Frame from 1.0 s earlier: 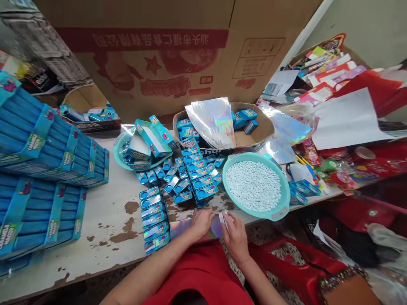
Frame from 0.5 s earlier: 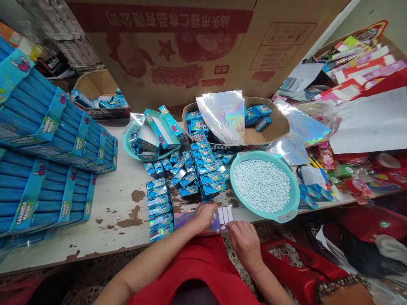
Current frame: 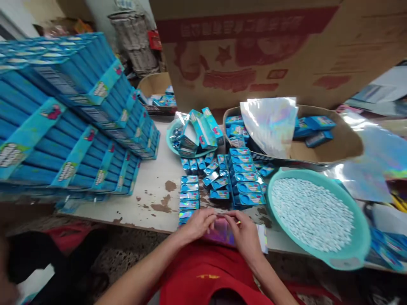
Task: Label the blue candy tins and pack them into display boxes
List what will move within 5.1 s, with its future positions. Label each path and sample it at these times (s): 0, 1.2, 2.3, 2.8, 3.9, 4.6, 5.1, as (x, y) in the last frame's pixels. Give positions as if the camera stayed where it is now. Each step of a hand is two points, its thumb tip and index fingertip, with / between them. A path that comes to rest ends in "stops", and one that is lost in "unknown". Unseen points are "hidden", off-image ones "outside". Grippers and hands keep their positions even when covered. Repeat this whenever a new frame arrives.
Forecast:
holographic label sheet: (224, 232) (231, 231) (234, 232) (198, 214) stops
display tray of blue tins: (189, 199) (189, 199) (189, 199) (189, 199) (176, 207) (132, 180) (137, 175)
small holographic sticker: hidden hidden (240, 224) (182, 181) hidden hidden hidden
left hand: (217, 216)/(216, 224) (201, 206)/(203, 209) (235, 227)/(235, 232) (177, 181)/(178, 179) (170, 199)/(174, 194) (147, 218)/(147, 211) (172, 219)/(176, 212)
right hand: (227, 215)/(225, 217) (221, 216)/(215, 216) (246, 227)/(244, 228) (190, 179)/(188, 182) (177, 199)/(180, 198) (135, 176)/(137, 174) (167, 207)/(167, 206)

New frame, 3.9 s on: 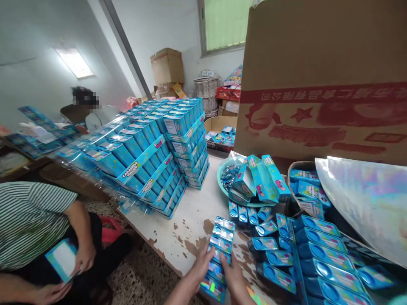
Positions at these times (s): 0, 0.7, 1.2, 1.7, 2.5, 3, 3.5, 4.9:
holographic label sheet: (262, 298) (262, 298) (262, 298) outside outside outside outside outside
display tray of blue tins: (218, 257) (180, 202) (185, 197) stops
left hand: (214, 243)/(217, 237) (185, 252)/(185, 243) (213, 271)/(217, 263) (280, 234)/(275, 224) outside outside outside outside
right hand: (221, 247)/(222, 245) (184, 199)/(186, 197) (213, 254)/(210, 250) outside outside outside outside outside

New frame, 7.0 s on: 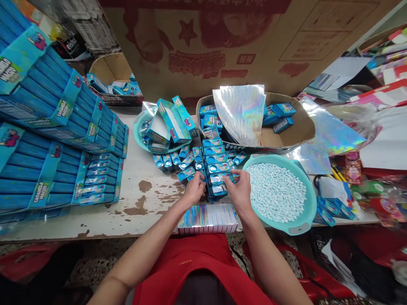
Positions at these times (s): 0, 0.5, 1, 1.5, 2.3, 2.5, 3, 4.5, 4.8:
small holographic sticker: hidden hidden hidden hidden (213, 219) (214, 200) (215, 166) hidden hidden
left hand: (203, 180)/(204, 177) (198, 203)/(204, 200) (199, 207)/(202, 203) (197, 212)/(198, 215) (212, 218)/(214, 211) (212, 201)/(212, 208) (204, 168)/(206, 162) (194, 206)/(194, 211) (195, 207)/(195, 213)
right hand: (226, 174)/(230, 172) (239, 186)/(241, 182) (212, 215)/(210, 214) (207, 218)/(206, 206) (217, 218)/(217, 222) (222, 199)/(221, 199) (223, 163)/(224, 163) (207, 224)/(206, 226) (201, 217)/(197, 206)

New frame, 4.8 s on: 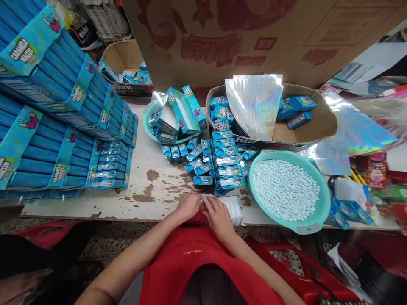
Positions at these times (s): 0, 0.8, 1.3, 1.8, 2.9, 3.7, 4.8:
small holographic sticker: hidden (220, 189) (220, 150) (224, 151) hidden hidden hidden
left hand: (201, 199)/(200, 205) (217, 191)/(212, 202) (214, 154)/(216, 150) (225, 169)/(216, 156) (197, 197)/(197, 203) (212, 141)/(214, 138) (194, 203)/(192, 201)
right hand: (207, 209)/(204, 198) (228, 189)/(228, 193) (229, 150)/(227, 153) (229, 147)/(235, 146) (207, 215)/(204, 218) (227, 141)/(225, 143) (221, 195)/(218, 193)

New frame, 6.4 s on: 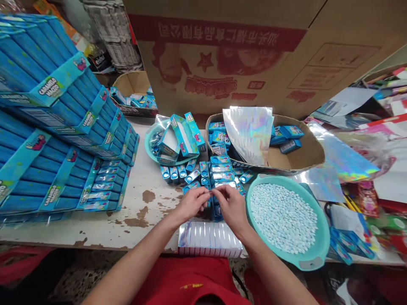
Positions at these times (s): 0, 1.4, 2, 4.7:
left hand: (213, 193)/(209, 201) (198, 181)/(201, 185) (186, 225)/(183, 227) (108, 208)/(82, 210)
right hand: (216, 189)/(215, 193) (236, 164)/(238, 163) (194, 230)/(189, 221) (147, 173)/(149, 163)

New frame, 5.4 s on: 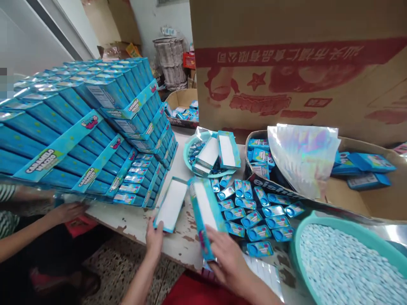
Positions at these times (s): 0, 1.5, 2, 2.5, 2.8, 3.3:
empty blue display tray: (206, 214) (193, 214) (193, 214) (192, 232) (194, 229) (195, 224)
bunch of blue candy tins: hidden (223, 223) (221, 222) (193, 219) (195, 206) (191, 206)
right hand: (212, 252)/(204, 245) (243, 247)/(254, 222) (222, 221)/(226, 210) (206, 236)/(210, 225) (206, 236)/(204, 232) (276, 250)/(270, 242)

